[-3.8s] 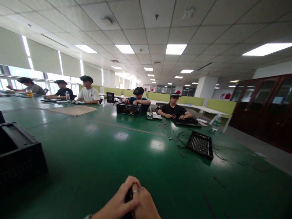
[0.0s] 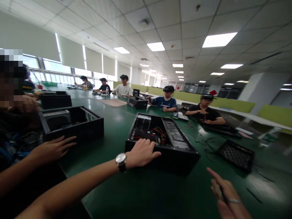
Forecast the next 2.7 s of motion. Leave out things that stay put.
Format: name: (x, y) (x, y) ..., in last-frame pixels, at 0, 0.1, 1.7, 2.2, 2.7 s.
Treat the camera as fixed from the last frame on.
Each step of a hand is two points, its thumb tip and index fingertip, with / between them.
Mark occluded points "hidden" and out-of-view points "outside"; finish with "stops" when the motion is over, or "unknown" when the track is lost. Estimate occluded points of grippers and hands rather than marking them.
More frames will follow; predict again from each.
black computer case with silver drive bays: (160, 143) (160, 155) hidden (140, 161) (129, 144)
bunch of RAM sticks: (217, 191) (217, 184) hidden hidden hidden
left hand: (159, 153)/(152, 148) (159, 169)/(153, 160) unknown

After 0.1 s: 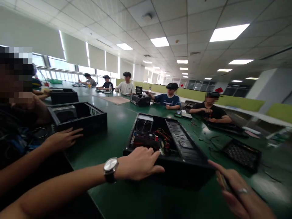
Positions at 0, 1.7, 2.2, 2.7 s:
black computer case with silver drive bays: (164, 151) hidden (146, 155) (133, 140)

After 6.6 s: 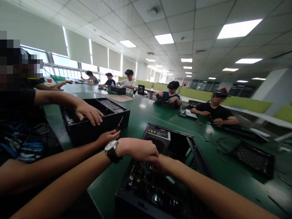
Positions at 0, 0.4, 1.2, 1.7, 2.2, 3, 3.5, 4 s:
open black computer case: (164, 176) (164, 176) (164, 176) (164, 176) (162, 170) (97, 123) stops
black computer case with teal fan: (167, 102) (167, 102) (167, 102) (167, 102) (167, 102) (168, 121) (169, 126) (189, 204)
left hand: (160, 164)/(156, 167) (184, 187)/(174, 179) unknown

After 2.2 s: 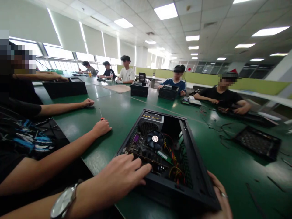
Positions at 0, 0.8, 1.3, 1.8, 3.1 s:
open black computer case: (162, 158) (94, 117) stops
black computer case with teal fan: (168, 93) (169, 110) (169, 116) (185, 187) (95, 115)
left hand: (140, 183)/(148, 170) (180, 118)/(179, 110) (178, 119)/(174, 116) (191, 197)/(214, 180) (161, 176)/(190, 166)
right hand: (213, 186)/(207, 175) (179, 171)/(173, 167) unknown

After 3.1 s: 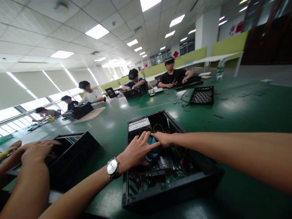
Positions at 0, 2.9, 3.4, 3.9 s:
open black computer case: (134, 93) (138, 101) (146, 110) (159, 169)
left hand: (147, 165)/(160, 142) (142, 102)/(140, 99) (165, 124)/(160, 123) (157, 164)/(168, 156)

